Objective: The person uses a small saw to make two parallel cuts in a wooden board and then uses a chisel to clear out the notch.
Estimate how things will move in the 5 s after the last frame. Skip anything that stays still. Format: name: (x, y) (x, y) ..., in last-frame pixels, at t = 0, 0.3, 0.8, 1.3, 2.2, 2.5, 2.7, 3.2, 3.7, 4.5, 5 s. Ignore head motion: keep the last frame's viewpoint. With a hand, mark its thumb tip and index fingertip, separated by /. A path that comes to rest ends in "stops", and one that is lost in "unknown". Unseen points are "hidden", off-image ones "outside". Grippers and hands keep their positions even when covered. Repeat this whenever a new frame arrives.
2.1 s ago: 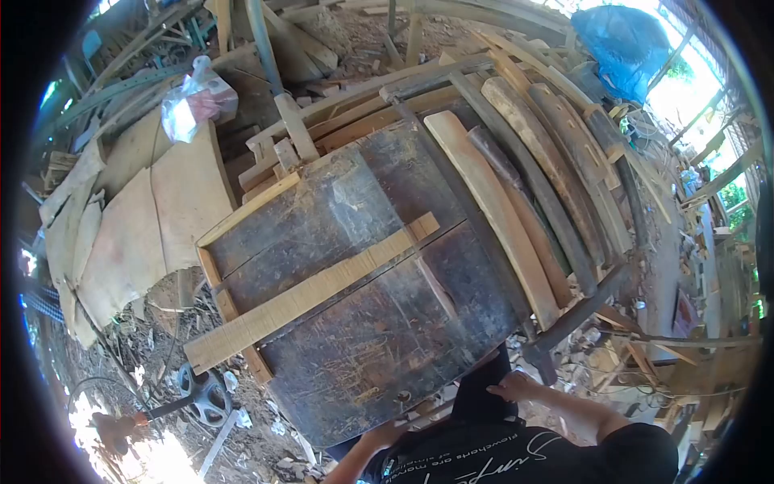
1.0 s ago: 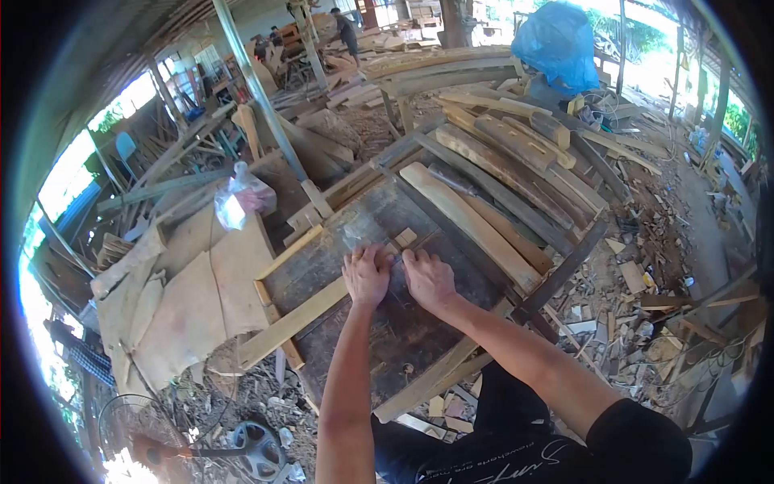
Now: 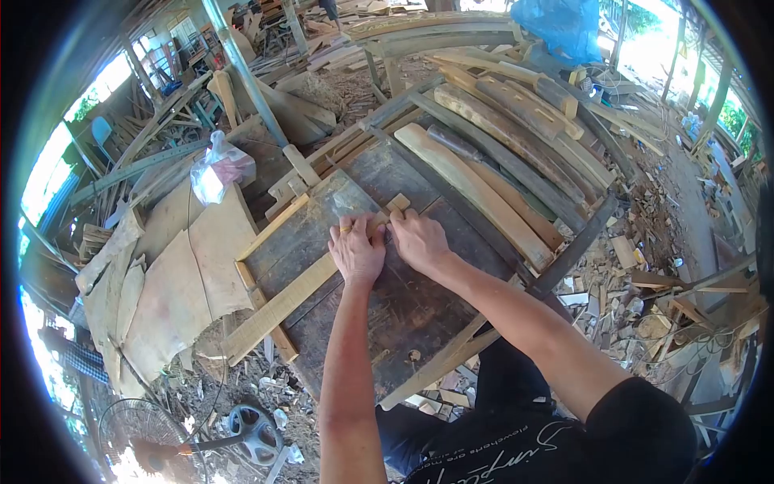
small hand saw: (382, 212) (387, 214) (394, 227) (390, 219) (397, 227) (393, 223) (390, 215) (394, 222) (398, 227) (395, 224) (392, 218)
left hand: (380, 228)/(370, 217) (382, 230)/(372, 219) (377, 218)/(374, 201) (381, 221)/(379, 203) (380, 232)/(371, 222) (378, 230)/(370, 220) (380, 231)/(371, 220) (378, 230)/(370, 219) (380, 232)/(372, 220) stops
right hand: (394, 227)/(401, 224) (402, 234)/(404, 227) (412, 246)/(420, 244) (407, 243)/(417, 242) (414, 246)/(417, 244) (409, 241)/(412, 239) (403, 233)/(405, 231) (415, 245)/(420, 247) (420, 251)/(424, 251) (418, 247)/(419, 248) (408, 238)/(411, 236)

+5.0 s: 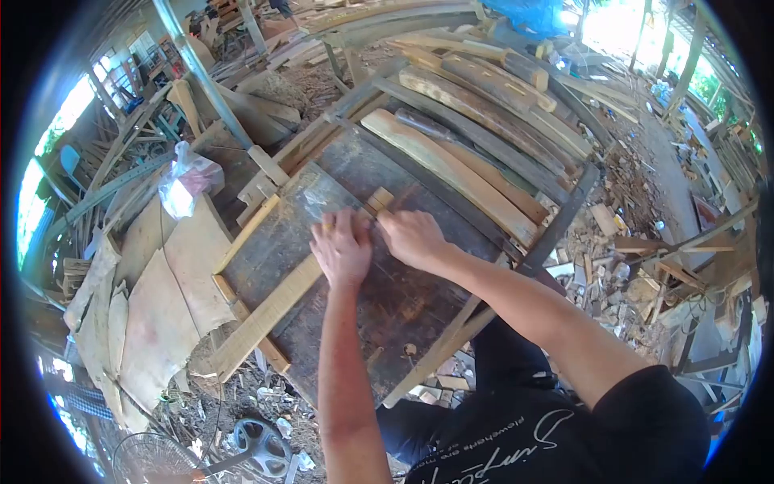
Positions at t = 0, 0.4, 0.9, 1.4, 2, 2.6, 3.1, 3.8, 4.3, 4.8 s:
small hand saw: (368, 209) (368, 211) (382, 226) (369, 217) (381, 229) (371, 217) (385, 231) (383, 228) (377, 222) (369, 211)
right hand: (387, 228)/(390, 226) (391, 235)/(398, 235) (409, 252)/(416, 252) (385, 231)/(394, 231) (405, 251)/(413, 250) (389, 235)/(398, 235) (411, 254)/(422, 256) (407, 250)/(417, 250) (397, 240)/(406, 240) (391, 234)/(398, 233)

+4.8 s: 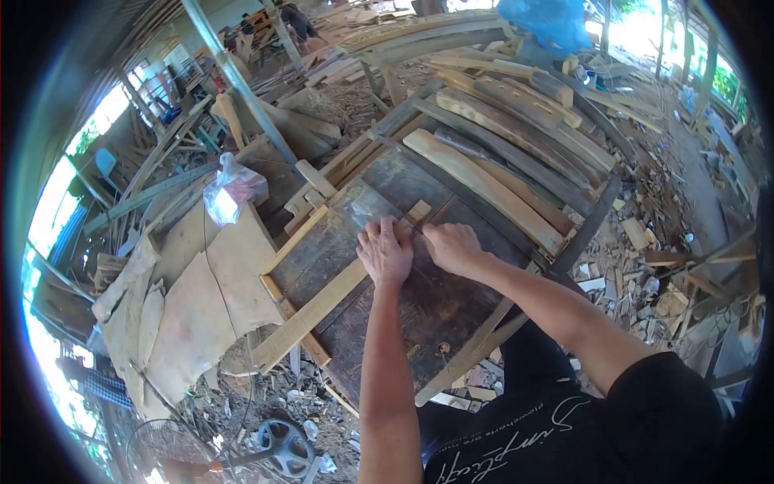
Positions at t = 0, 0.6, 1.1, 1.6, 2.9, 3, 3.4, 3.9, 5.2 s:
small hand saw: (411, 221) (421, 234) (411, 220) (422, 232) (411, 222) (409, 220) (414, 227) (423, 236) (411, 230)
left hand: (408, 232)/(394, 224) (408, 233)/(396, 225) (408, 233)/(396, 223) (407, 234)/(396, 224) (382, 193)/(379, 200) (384, 193)/(380, 200) (401, 231)/(390, 225) (401, 230)/(401, 211) (396, 227)/(389, 223)
right hand: (431, 243)/(437, 242) (445, 257)/(453, 259) (425, 235)/(429, 236) (446, 255)/(449, 254) (422, 238)/(430, 236) (420, 235)/(428, 234) (427, 240)/(434, 239) (444, 258)/(454, 258) (429, 243)/(439, 246)

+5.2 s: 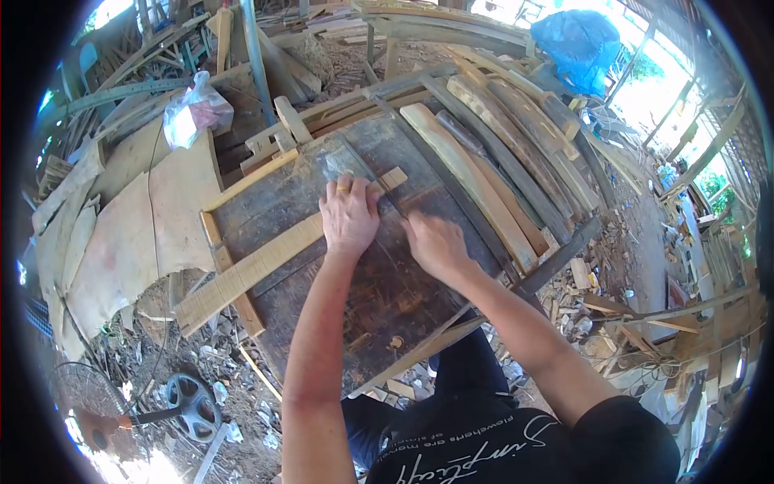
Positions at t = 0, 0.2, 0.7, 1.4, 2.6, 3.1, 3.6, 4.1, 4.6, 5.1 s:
long thin pale wooden board: (290, 243) (294, 241) (299, 238) (304, 236) (306, 235) (302, 238) (302, 240) (311, 246) (308, 246) (304, 247)
small hand saw: (391, 203) (389, 195) (387, 188) (387, 189) (391, 185) (390, 191) (396, 203) stops
left hand: (374, 196)/(367, 189) (377, 197)/(370, 188) (374, 197)/(369, 186) (374, 196)/(368, 186) (379, 198)/(371, 187) (378, 197)/(371, 186) (379, 198)/(371, 186) (364, 242)/(361, 212) (344, 244)/(339, 216) (362, 228)/(347, 203)
right hand: (408, 223)/(416, 229) (402, 214)/(409, 220) (396, 206)/(404, 212) (402, 213)/(404, 214) (403, 211)/(405, 215) (402, 215)/(407, 220) (409, 227)/(415, 230) (407, 222)/(416, 229) stops

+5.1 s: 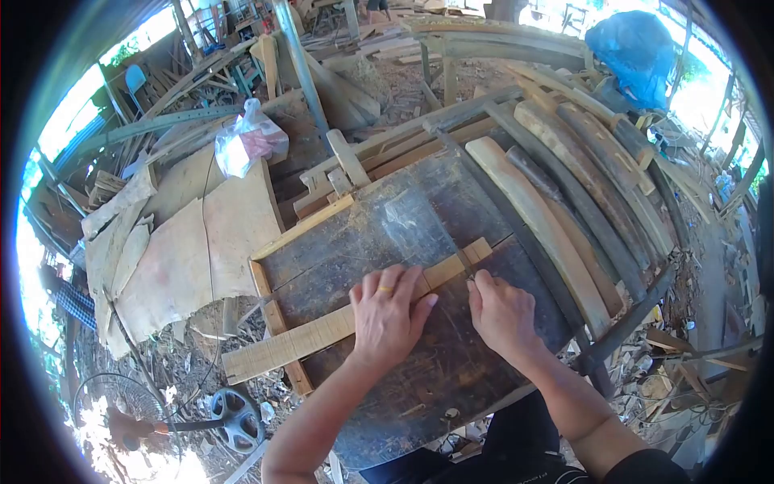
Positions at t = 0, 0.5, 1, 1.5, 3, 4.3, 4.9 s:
small hand saw: (463, 260) (463, 259) (457, 254) (461, 263) (457, 257) (470, 278) (455, 251)
left hand: (424, 297)/(407, 268) (416, 263)/(404, 233) (443, 277)/(433, 261) stops
right hand: (472, 285)/(483, 290) (473, 285)/(484, 291) (466, 273)/(474, 274) (480, 298)/(487, 297) (466, 276)/(474, 274) (484, 307)/(491, 306) (463, 270)/(472, 269)

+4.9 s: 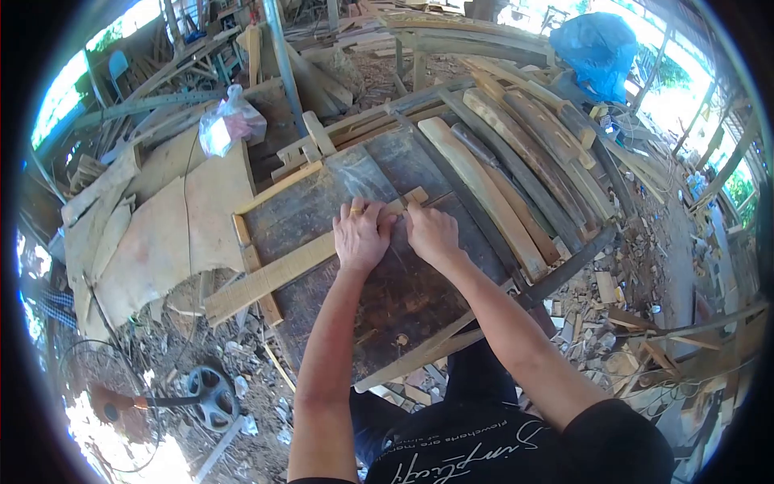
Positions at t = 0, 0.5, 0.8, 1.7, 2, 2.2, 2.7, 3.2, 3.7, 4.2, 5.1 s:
long thin pale wooden board: (314, 252) (321, 250) (325, 250) (330, 247) (326, 250) (326, 250) (332, 248) (330, 246) (330, 245) (338, 238) (330, 240)
small hand saw: (402, 200) (407, 203) (403, 203) (414, 209) (406, 201) (414, 210) (407, 202) (414, 211) (414, 204) (421, 223) (422, 220)
left hand: (390, 219)/(382, 208) (391, 218)/(383, 207) (390, 221)/(383, 210) (395, 220)/(385, 210) (396, 220)/(385, 208) (395, 219)/(385, 208) (394, 220)/(387, 208) (393, 218)/(384, 208) (395, 219)/(388, 203) (401, 228)/(403, 214) (395, 216)/(394, 203)
right hand: (408, 215)/(415, 215) (418, 228)/(423, 227) (409, 225)/(413, 224) (426, 240)/(428, 238) (417, 226)/(418, 222) (428, 247)/(428, 242) (416, 223)/(416, 221) (425, 240)/(429, 243) (421, 226)/(426, 227) (432, 246)/(440, 248) (429, 243)/(438, 248)

